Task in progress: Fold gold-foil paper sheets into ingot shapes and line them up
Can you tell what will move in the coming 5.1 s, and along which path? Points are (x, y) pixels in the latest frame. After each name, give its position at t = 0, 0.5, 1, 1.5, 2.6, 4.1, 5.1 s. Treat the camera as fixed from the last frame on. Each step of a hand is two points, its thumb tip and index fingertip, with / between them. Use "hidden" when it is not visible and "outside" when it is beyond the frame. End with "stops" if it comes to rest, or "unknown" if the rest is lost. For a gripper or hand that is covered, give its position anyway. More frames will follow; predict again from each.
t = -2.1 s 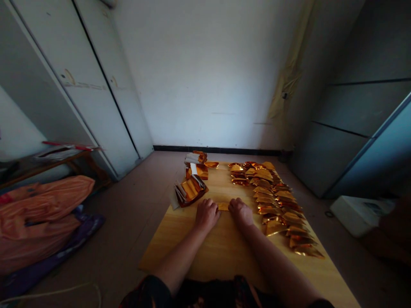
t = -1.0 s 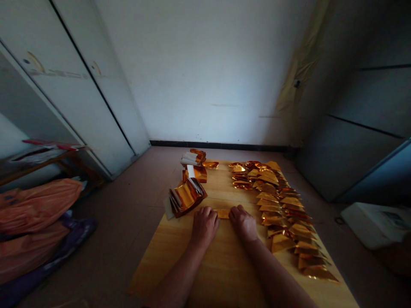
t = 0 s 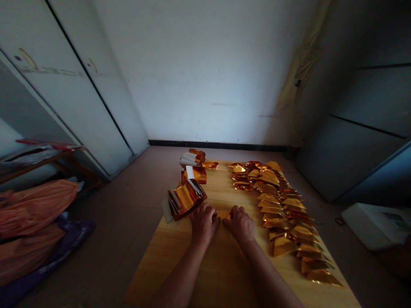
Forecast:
gold foil paper sheet: (223, 215) (225, 215) (224, 214) (225, 213) (227, 212) (230, 206) (227, 208)
left hand: (217, 218)/(215, 216) (213, 217)/(215, 215) (216, 220)/(217, 214) (215, 214)/(219, 206) (217, 214)/(223, 212) (224, 209)/(227, 200) (218, 204)/(223, 195)
right hand: (227, 219)/(232, 215) (239, 218)/(233, 215) (235, 220)/(233, 217) (236, 217)/(234, 211) (234, 216)/(232, 219) (236, 209)/(235, 200) (234, 204)/(233, 199)

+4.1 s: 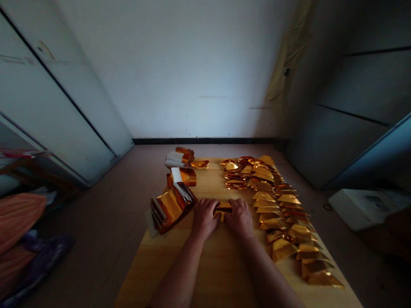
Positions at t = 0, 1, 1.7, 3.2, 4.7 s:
left hand: (217, 213)/(219, 203) (210, 209)/(214, 199) (210, 211)/(214, 198) (214, 213)/(217, 210) (211, 209)/(210, 210)
right hand: (229, 212)/(228, 202) (227, 207)/(226, 201) (231, 206)/(231, 196) (230, 213)/(226, 214) (231, 209)/(229, 207)

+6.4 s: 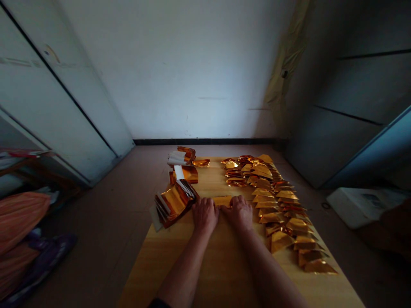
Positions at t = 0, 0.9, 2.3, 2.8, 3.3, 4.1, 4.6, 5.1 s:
left hand: (216, 207)/(213, 206) (210, 208)/(212, 206) (214, 211)/(215, 213) (214, 211)/(214, 198) (212, 212)/(217, 209) (212, 219)/(218, 210) (218, 212)/(216, 213) (216, 213)/(216, 212)
right hand: (225, 206)/(232, 205) (234, 206)/(232, 204) (234, 208)/(234, 198) (231, 208)/(230, 204) (237, 211)/(229, 208) (235, 214)/(230, 214) (224, 206)/(231, 205) (238, 206)/(234, 204)

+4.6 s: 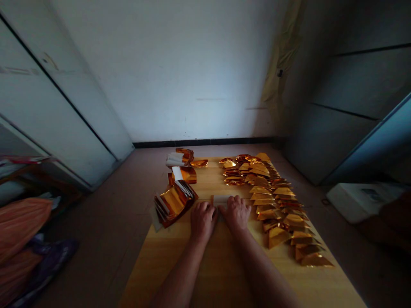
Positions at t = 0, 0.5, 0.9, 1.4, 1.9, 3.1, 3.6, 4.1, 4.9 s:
gold foil paper sheet: (220, 205) (223, 208) (220, 206) (220, 210) (221, 210) (224, 213) (223, 211) stops
left hand: (216, 211)/(214, 212) (215, 212)/(215, 211) (215, 212)/(215, 211) (214, 213)/(215, 212) (213, 214)/(217, 207) (221, 221)/(221, 211) (216, 215)/(221, 208) (218, 217)/(221, 215) (215, 223)/(221, 219)
right hand: (222, 205)/(229, 204) (236, 205)/(233, 203) (228, 204)/(227, 194) (228, 208)/(225, 206) (227, 212)/(224, 212) (233, 224)/(229, 219) (229, 218)/(229, 219) (229, 217)/(228, 217) (228, 213)/(227, 214)

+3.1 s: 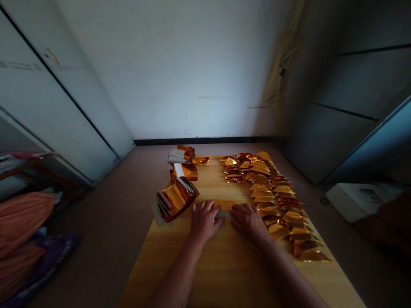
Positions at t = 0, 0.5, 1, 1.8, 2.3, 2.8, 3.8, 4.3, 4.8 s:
gold foil paper sheet: (225, 209) (224, 207) (225, 206) (223, 205) (222, 205) (222, 204) (222, 204) (220, 198) (219, 199)
left hand: (222, 217)/(222, 207) (217, 211)/(222, 205) (219, 213)/(222, 211) (215, 219)/(222, 215) (216, 220)/(224, 213) (216, 221)/(225, 216) (220, 218)/(223, 216) (216, 208)/(217, 208) (215, 215)/(221, 209)
right hand: (233, 220)/(230, 215) (230, 214)/(230, 215) (229, 213)/(229, 213) (229, 209)/(228, 210) (229, 208)/(228, 210) (230, 208)/(228, 208) (231, 210)/(227, 208) (227, 212)/(223, 212) (226, 210)/(221, 208)

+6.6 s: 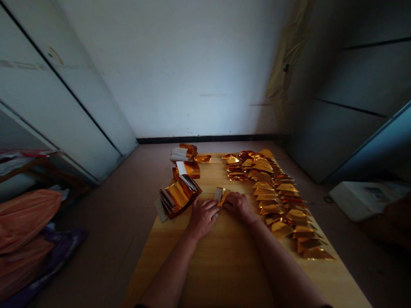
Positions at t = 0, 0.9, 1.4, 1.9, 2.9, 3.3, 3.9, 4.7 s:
right hand: (225, 203)/(225, 205) (223, 202)/(224, 202) (225, 202)/(225, 201) (229, 201)/(224, 201) (226, 206)/(224, 209) (229, 209)/(227, 210) (227, 211)/(227, 213) (231, 209)/(225, 208)

